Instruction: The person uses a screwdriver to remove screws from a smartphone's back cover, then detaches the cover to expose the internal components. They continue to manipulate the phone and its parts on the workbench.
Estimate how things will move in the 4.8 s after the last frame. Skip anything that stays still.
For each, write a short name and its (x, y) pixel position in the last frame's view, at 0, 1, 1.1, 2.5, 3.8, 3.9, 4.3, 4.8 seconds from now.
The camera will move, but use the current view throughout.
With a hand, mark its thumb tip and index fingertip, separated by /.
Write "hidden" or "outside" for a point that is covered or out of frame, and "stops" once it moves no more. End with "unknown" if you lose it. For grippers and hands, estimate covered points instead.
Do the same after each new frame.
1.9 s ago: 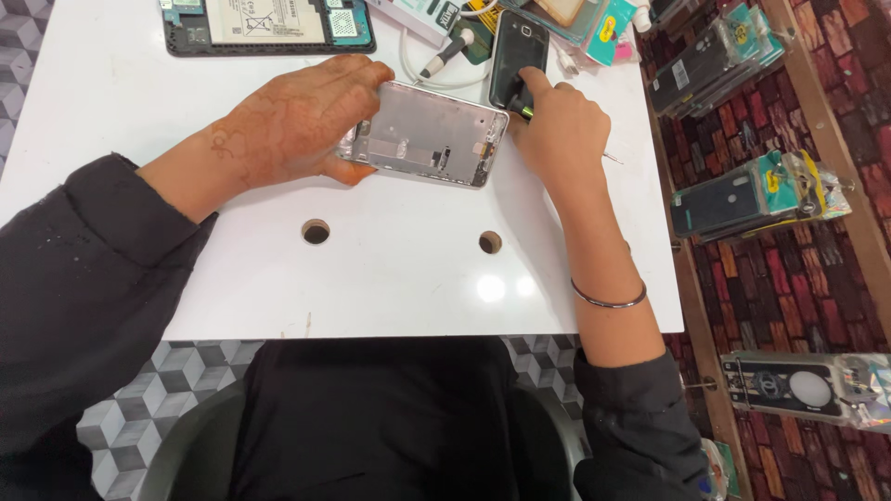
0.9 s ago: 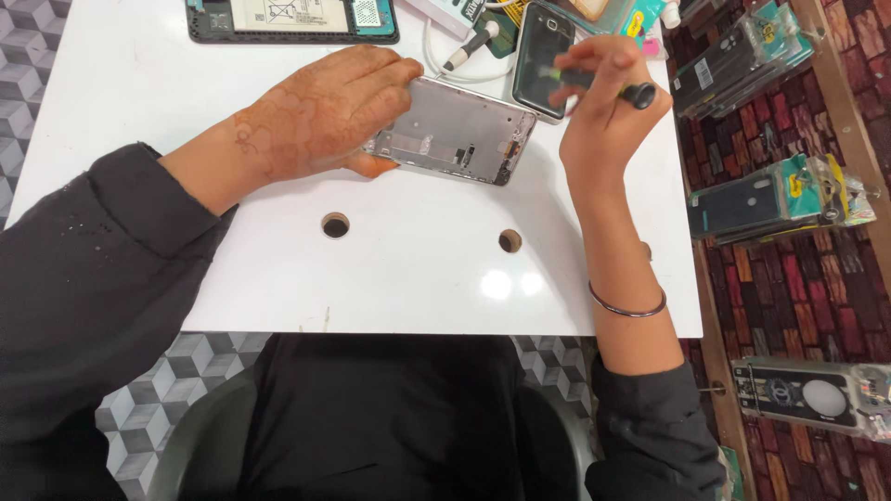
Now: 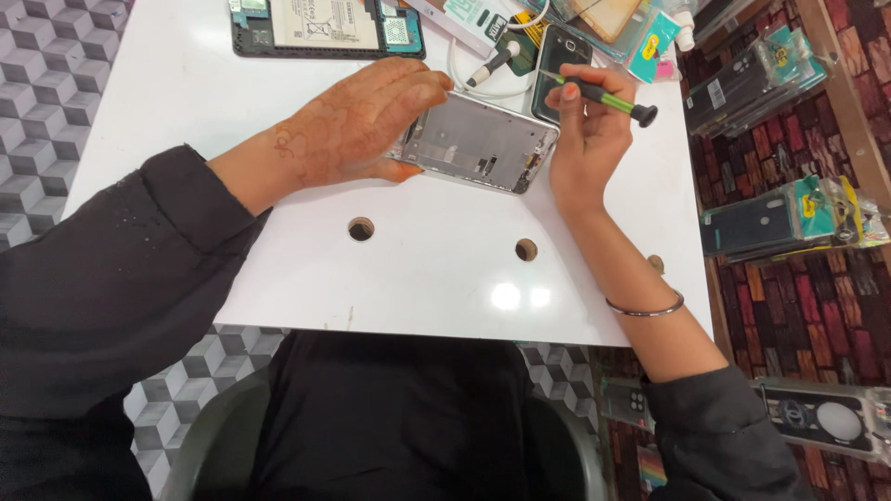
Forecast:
silver phone chassis: (473, 141) (445, 151) (444, 154) (445, 158) (362, 139) stops
green and black screwdriver: (596, 93) (593, 76) (585, 81) (558, 133) (533, 122) (525, 122) (506, 133) (502, 137)
white smartphone: (560, 75) (560, 75) (560, 75) (560, 75) (560, 75) (560, 75) (540, 77) (544, 85)
black phone back cover: (560, 75) (560, 75) (560, 75) (560, 75) (560, 75) (560, 75) (540, 77) (544, 86)
left hand: (420, 172)/(444, 105) (404, 190)/(426, 70) (402, 192)/(425, 82) (405, 198)/(413, 133) (449, 208)/(456, 107) (494, 192)/(497, 114) (508, 161)/(502, 157) (508, 169)/(499, 174)
right hand: (568, 87)/(580, 74) (569, 85)/(669, 29) (560, 87)/(658, 31) (561, 131)/(584, 87) (554, 110)/(563, 84) (549, 107)/(553, 74) (504, 115)/(552, 51) (524, 126)/(550, 84)

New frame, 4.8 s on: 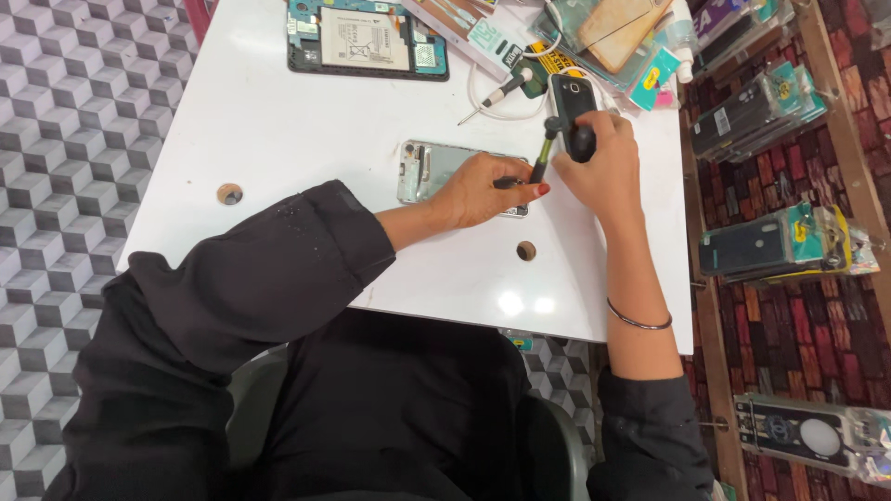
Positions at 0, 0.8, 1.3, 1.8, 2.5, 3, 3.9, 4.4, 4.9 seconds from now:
white smartphone: (576, 118) (586, 120) (568, 123) (579, 108) (593, 153) (590, 154) (590, 154) (588, 153) (595, 134)
black phone back cover: (576, 118) (586, 120) (568, 123) hidden hidden hidden hidden hidden (601, 136)
right hand: (557, 154)/(584, 119) (565, 152)/(613, 102) (553, 156)/(587, 111) (585, 126)/(598, 107) (622, 142)/(627, 143) (573, 156)/(597, 127) (588, 147)/(592, 130) (569, 153)/(594, 122) (588, 148)/(603, 134)

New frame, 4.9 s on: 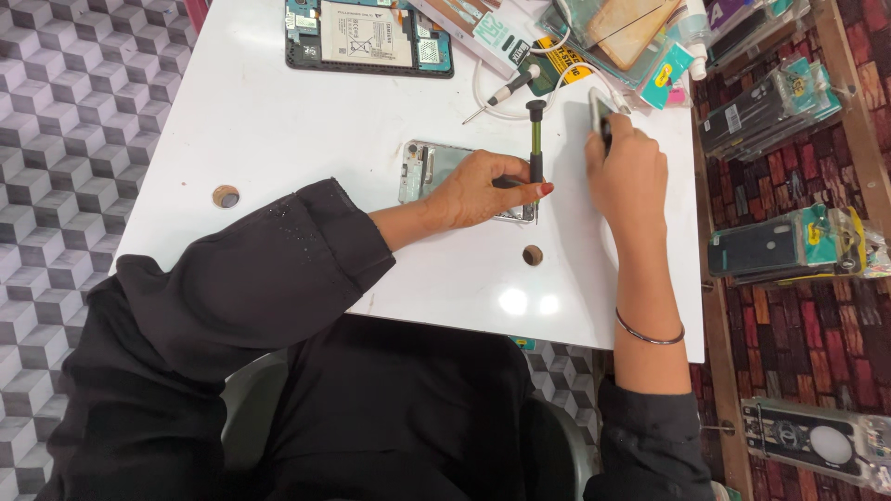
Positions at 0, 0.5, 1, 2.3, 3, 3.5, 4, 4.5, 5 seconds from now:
green and black screwdriver: (536, 159) (536, 159) (536, 158) (536, 153) (497, 121) (465, 95) (460, 85) stops
white smartphone: (601, 125) (617, 120) (613, 117) (632, 163) (534, 147) (522, 156) (502, 163) stops
black phone back cover: (607, 128) hidden hidden hidden hidden (520, 165) (510, 160) stops
left hand: (547, 192)/(536, 197) (547, 194)/(536, 197) (546, 192)/(538, 196) (541, 188)/(540, 190) (521, 152)/(525, 129) (502, 120)/(514, 109) (491, 119)/(510, 91) (486, 108)/(505, 98) (489, 114)/(504, 102)
right hand: (593, 140)/(609, 126) (624, 148)/(628, 145) (613, 145)/(618, 137) (643, 129)/(636, 123) (538, 158)/(552, 136) (515, 207)/(512, 121) (494, 192)/(513, 109) (501, 179)/(513, 130) (496, 182)/(509, 137)

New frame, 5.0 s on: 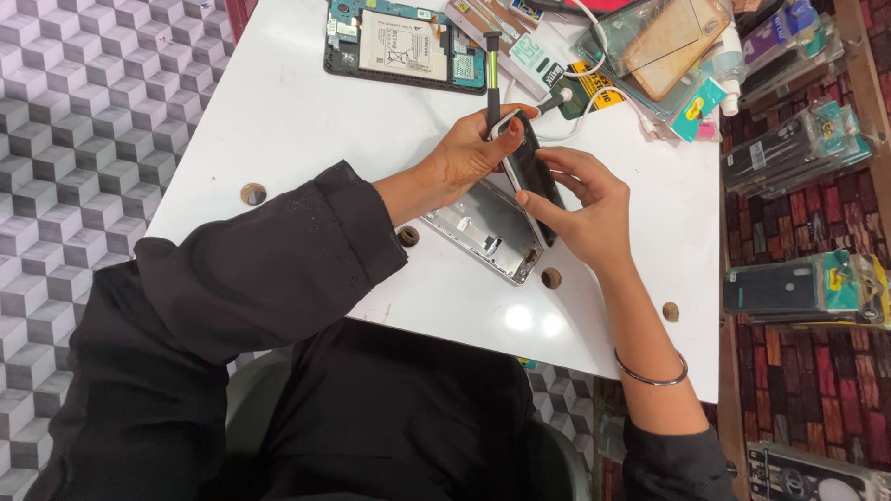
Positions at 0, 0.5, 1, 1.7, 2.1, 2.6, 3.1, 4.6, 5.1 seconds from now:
white smartphone: (523, 180) (524, 182) (512, 181) (512, 172) (506, 178) (507, 178) (509, 161) (504, 181) (497, 180)
black phone back cover: (533, 177) (533, 181) (519, 179) (518, 169) (597, 155) (560, 165) (516, 218) (586, 203) (542, 186)
left hand: (520, 130)/(533, 119) (519, 129)/(531, 125) (500, 100)/(532, 118) (474, 80)/(524, 114) (476, 77)/(522, 117) (479, 73)/(529, 117) (486, 83)/(525, 126) (496, 97)/(535, 112) (483, 81)/(529, 113)
right hand: (521, 196)/(537, 154) (522, 201)/(549, 175) (501, 199)/(542, 178) (495, 196)/(539, 173) (573, 153)/(624, 138) (541, 194)/(587, 116) (474, 248)/(487, 161) (608, 144)/(612, 114) (532, 188)/(560, 116)

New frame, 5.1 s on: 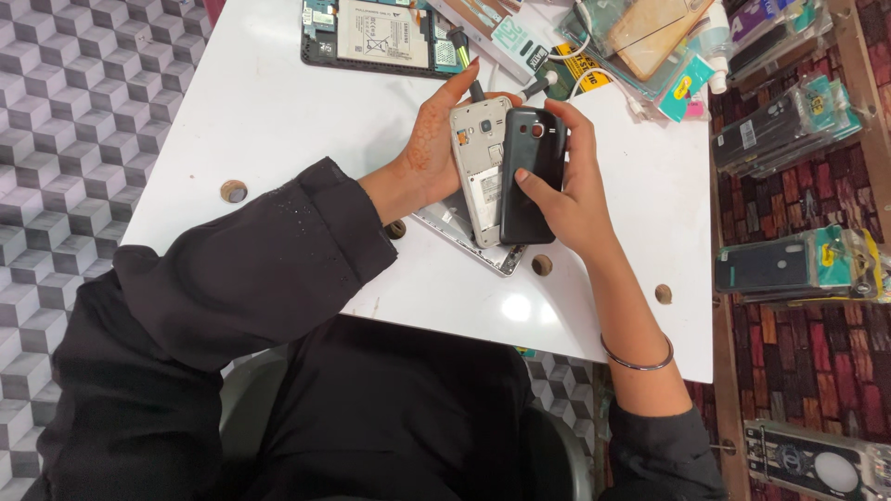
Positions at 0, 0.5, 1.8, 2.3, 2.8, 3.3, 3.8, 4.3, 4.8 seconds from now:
green and black screwdriver: (473, 86) (476, 88) (443, 75) (450, 74) (439, 68) (437, 70) (468, 73) (474, 78) (509, 104)
white smartphone: (486, 170) (481, 173) (487, 153) (486, 154) (492, 145) (490, 144) (553, 119) (537, 147) (625, 169)
black phone back cover: (532, 175) (527, 164) (486, 153) (488, 154) (492, 144) (493, 139) hidden hidden hidden
left hand: (468, 68)/(516, 100) (469, 60)/(517, 95) (471, 75)/(490, 77) (488, 87)/(502, 74) (466, 59)/(484, 62) (422, 40)/(459, 67) (510, 101)/(479, 97) (512, 127)/(476, 113) (509, 104)/(515, 133)
right hand: (522, 177)/(548, 102) (539, 151)/(569, 100) (495, 168)/(533, 117) (495, 180)/(514, 135) (488, 186)/(510, 128) (528, 182)/(509, 142) (580, 137)/(588, 128) (572, 138)/(556, 140) (651, 157)/(668, 157)

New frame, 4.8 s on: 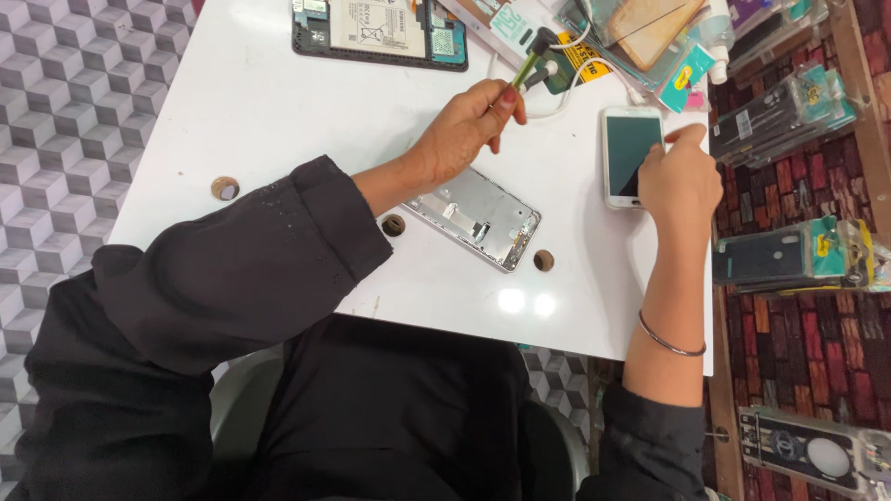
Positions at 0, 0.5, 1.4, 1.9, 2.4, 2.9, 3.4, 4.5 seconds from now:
silver phone chassis: (468, 212) (468, 212) (478, 194) (478, 180) stops
green and black screwdriver: (512, 89) (521, 116) (591, 124) (587, 128) (581, 126) (578, 131) (577, 170) (577, 169)
white smartphone: (632, 157) (634, 151) (652, 171) (652, 171) (652, 171) (652, 171) hidden hidden
left hand: (513, 89)/(518, 120) (533, 125)/(538, 118) (479, 241)/(521, 157) (483, 228)/(512, 152) stops
right hand: (656, 145)/(673, 145) (599, 161)/(644, 137) (580, 151)/(656, 75) (571, 144)/(643, 102) (564, 138)/(636, 98) (584, 134)/(633, 109) (588, 161)/(625, 124) (582, 166)/(622, 135)

